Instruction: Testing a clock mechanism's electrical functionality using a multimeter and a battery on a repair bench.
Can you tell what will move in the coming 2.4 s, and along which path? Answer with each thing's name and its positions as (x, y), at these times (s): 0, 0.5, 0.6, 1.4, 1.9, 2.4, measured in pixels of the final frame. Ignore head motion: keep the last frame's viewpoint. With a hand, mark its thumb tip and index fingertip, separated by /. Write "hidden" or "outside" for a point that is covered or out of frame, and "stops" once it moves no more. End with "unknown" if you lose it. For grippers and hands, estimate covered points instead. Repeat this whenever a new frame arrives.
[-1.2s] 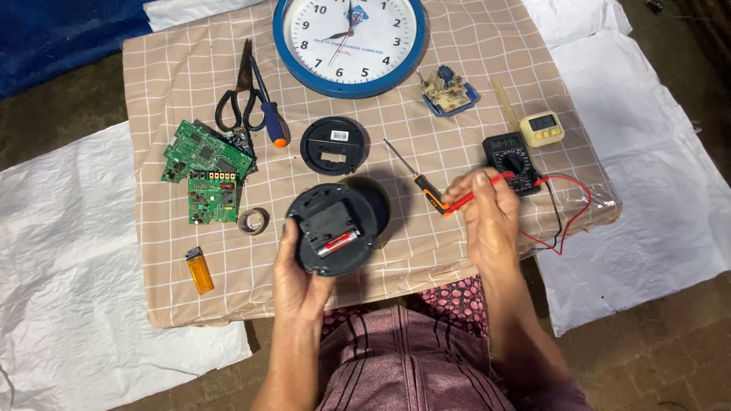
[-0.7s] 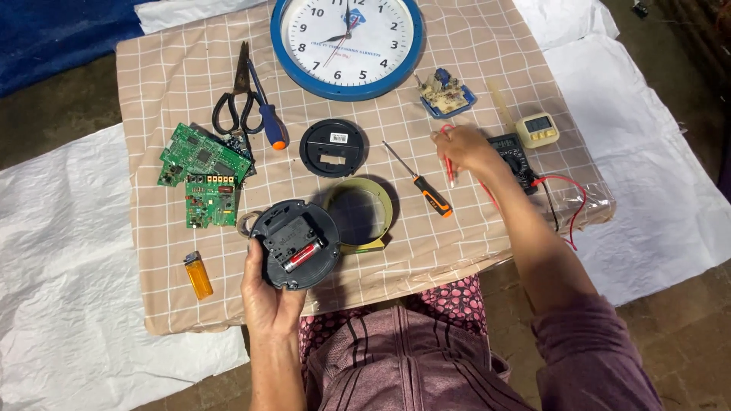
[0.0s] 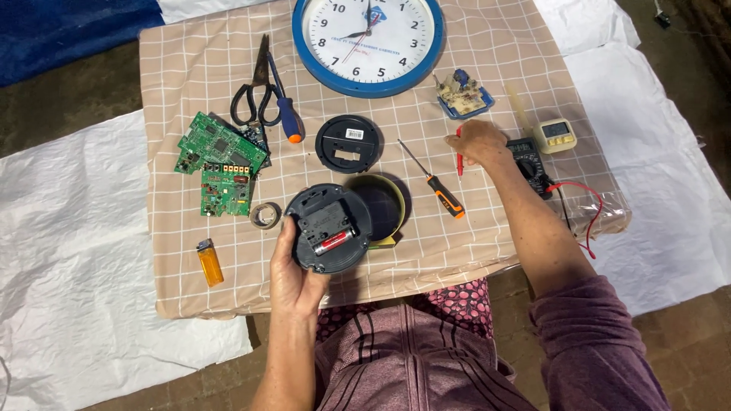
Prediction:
round black clock mechanism with red battery: (328, 228) (320, 228) (321, 228) (336, 226) (340, 223) (353, 216)
left hand: (287, 215)/(305, 204) (282, 215)/(299, 204) (284, 213)/(301, 202) (300, 211)/(315, 202) (304, 207)/(322, 198) (319, 205)/(336, 193)
right hand: (450, 141)/(462, 153) (504, 132)/(511, 145) (526, 136)/(530, 151) (522, 163)/(532, 170) (534, 155)/(542, 167) (418, 221)/(419, 164)

